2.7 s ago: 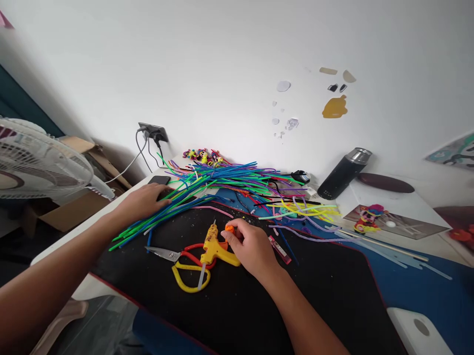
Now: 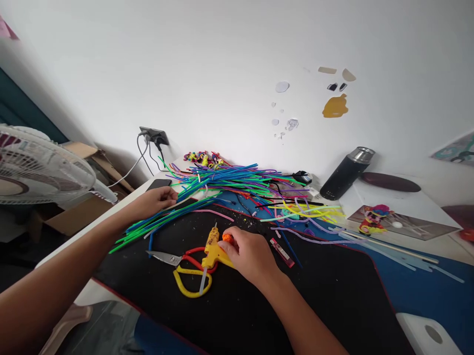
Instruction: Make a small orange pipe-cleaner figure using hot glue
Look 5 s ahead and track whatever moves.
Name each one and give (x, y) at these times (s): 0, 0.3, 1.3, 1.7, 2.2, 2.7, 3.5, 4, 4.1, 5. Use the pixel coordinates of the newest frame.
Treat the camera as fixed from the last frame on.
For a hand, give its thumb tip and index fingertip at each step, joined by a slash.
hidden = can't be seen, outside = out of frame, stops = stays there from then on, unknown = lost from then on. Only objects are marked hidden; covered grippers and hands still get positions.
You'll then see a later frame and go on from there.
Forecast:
bundle of green and blue pipe cleaners: (161, 215) (161, 213) (161, 213) (161, 213) (161, 213) (161, 213) (161, 213) (176, 203) (175, 202) (172, 210)
white pipe cleaner: hidden (169, 206) (160, 207) (150, 197) (172, 186) (210, 184) (226, 174) stops
left hand: (180, 201)/(175, 202) (172, 198)/(172, 196) (182, 194)/(171, 202) (169, 185)/(159, 196) (172, 190)/(166, 195) (205, 183)/(207, 185) (211, 179)/(211, 175) (182, 210)/(181, 212) (182, 209)/(180, 210) (181, 221)/(179, 222)

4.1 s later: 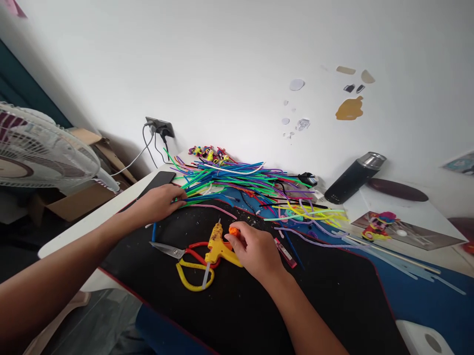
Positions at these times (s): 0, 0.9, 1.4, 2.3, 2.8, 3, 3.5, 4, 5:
small orange pipe-cleaner piece: (234, 231) (231, 234) (232, 233) (231, 234) (231, 235) (229, 235) (228, 234) (227, 233) (224, 235)
bundle of green and blue pipe cleaners: (181, 195) (178, 203) (173, 198) (175, 199) (160, 189) (156, 187) (185, 169) (247, 179) (257, 187)
short blue pipe cleaner: (154, 234) (154, 234) (159, 218) hidden hidden hidden (176, 210) stops
left hand: (186, 202)/(184, 203) (184, 214)/(183, 216) (181, 190)/(174, 182) (188, 204)/(185, 198) (177, 187)/(169, 192) (178, 188)/(171, 185) (185, 171)/(185, 168) (253, 184)/(249, 177) (263, 177)/(262, 174)
right hand: (229, 235)/(229, 228) (228, 237)/(228, 232) (228, 237)/(229, 234) (226, 237)/(228, 233) (226, 238)/(228, 234) (226, 239)/(227, 235) (223, 239)/(227, 236) (220, 239)/(227, 232) (218, 242)/(226, 233)

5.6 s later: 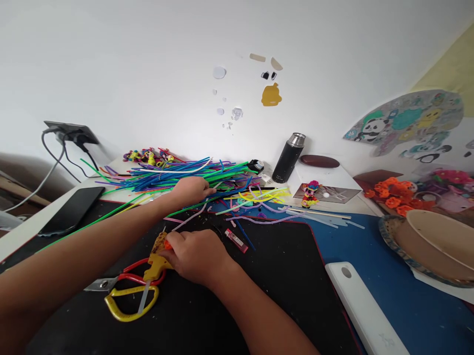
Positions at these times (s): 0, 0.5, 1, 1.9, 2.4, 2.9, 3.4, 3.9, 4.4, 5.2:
small orange pipe-cleaner piece: (167, 244) (167, 245) (165, 245) (173, 240) (171, 237) (168, 238) (172, 235) (169, 234) (160, 238) (154, 249)
pale pink bent pipe cleaner: (190, 217) (192, 210) (194, 172) (104, 187) (111, 214) (75, 170) (151, 186) (175, 173) (213, 133) (265, 192)
yellow pipe cleaner: (37, 232) (37, 232) (37, 232) (37, 232) (95, 206) (65, 193) (155, 195) (186, 174) (223, 143) (270, 200)
left hand: (215, 190)/(203, 197) (208, 182)/(206, 185) (204, 164)/(202, 165) (113, 192)/(111, 197) (117, 220)/(109, 221) (110, 180)/(101, 187) (171, 176)/(166, 175) (190, 164)/(192, 163) (228, 147)/(229, 143) (281, 191)/(282, 200)
right hand: (159, 256)/(172, 241) (158, 256)/(172, 242) (157, 257)/(171, 243) (166, 248)/(172, 242) (164, 249)/(168, 241) (156, 251)/(167, 238) (162, 245)/(170, 235) (158, 244)/(170, 231) (150, 247)/(165, 235) (145, 256)/(151, 239)

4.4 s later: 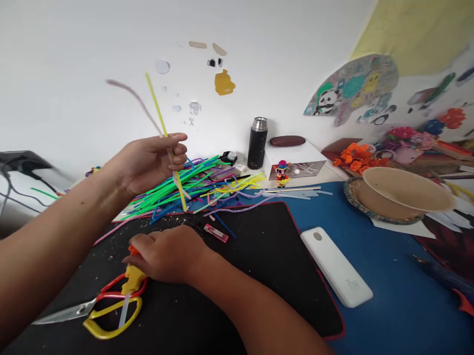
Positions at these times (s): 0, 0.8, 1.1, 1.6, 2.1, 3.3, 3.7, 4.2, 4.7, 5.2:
small orange pipe-cleaner piece: (133, 249) (131, 261) (132, 265) (142, 250) (151, 235) (134, 257) hidden hidden hidden hidden
pale pink bent pipe cleaner: (160, 133) (236, 181) (245, 182) (253, 205) stops
yellow pipe cleaner: (167, 142) (242, 188) (251, 177) (257, 192) stops
pink pipe cleaner: (126, 223) (126, 223) (126, 223) (126, 223) (126, 223) hidden (199, 183) (226, 185) (222, 191) (220, 191)
left hand: (183, 145)/(182, 140) (250, 178)/(251, 185) (248, 167)/(258, 174) (215, 171)/(221, 170) (109, 221)/(104, 224) unknown
right hand: (122, 261)/(140, 245) (120, 270)/(127, 252) (125, 265)/(127, 258) (129, 269)/(139, 260) (141, 245)/(147, 237) (123, 268)/(141, 255) (126, 268)/(139, 259) (122, 269)/(139, 268) unknown

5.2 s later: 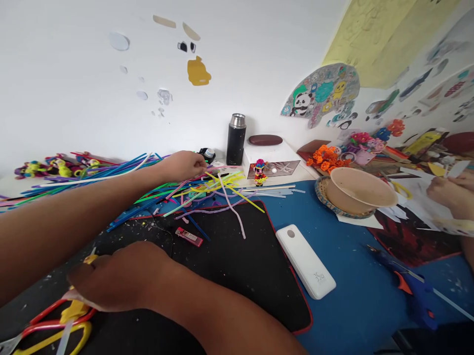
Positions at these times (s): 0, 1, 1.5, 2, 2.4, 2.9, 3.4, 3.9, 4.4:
small orange pipe-cleaner piece: hidden (96, 272) (104, 271) (99, 275) (96, 276) (96, 276) (90, 278) (92, 277) (86, 281)
bundle of green and blue pipe cleaners: (154, 191) (154, 191) (149, 183) (142, 187) (136, 191) (136, 191) (136, 191) (136, 191) (151, 185)
green pipe cleaner: outside outside outside outside outside outside outside (31, 174) hidden
left hand: (205, 171)/(204, 170) (81, 189)/(74, 172) (130, 197)/(123, 166) unknown
right hand: (71, 289)/(89, 288) (81, 288)/(102, 268) (89, 285)/(106, 270) (89, 287)/(105, 271) (85, 289)/(104, 272) (86, 293)/(105, 274) (77, 296)/(99, 272) (74, 298)/(101, 272) (73, 298)/(98, 273)

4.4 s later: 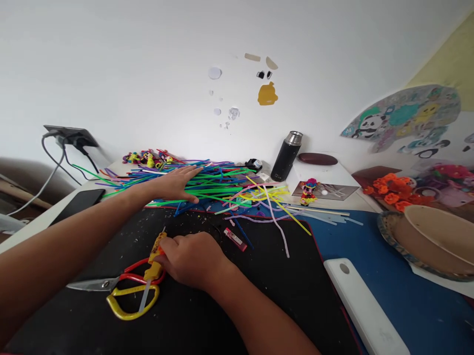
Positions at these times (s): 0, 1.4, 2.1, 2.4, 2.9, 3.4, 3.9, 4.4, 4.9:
bundle of green and blue pipe cleaners: (206, 184) (206, 176) (197, 169) (199, 169) (197, 172) stops
left hand: (199, 200)/(203, 168) (198, 179)/(199, 178) (192, 175)/(191, 177) (195, 170)/(195, 165) (193, 186)/(197, 182) (192, 171)/(192, 172) (197, 186)/(203, 186) (202, 184)/(205, 182) (203, 185)/(210, 187)

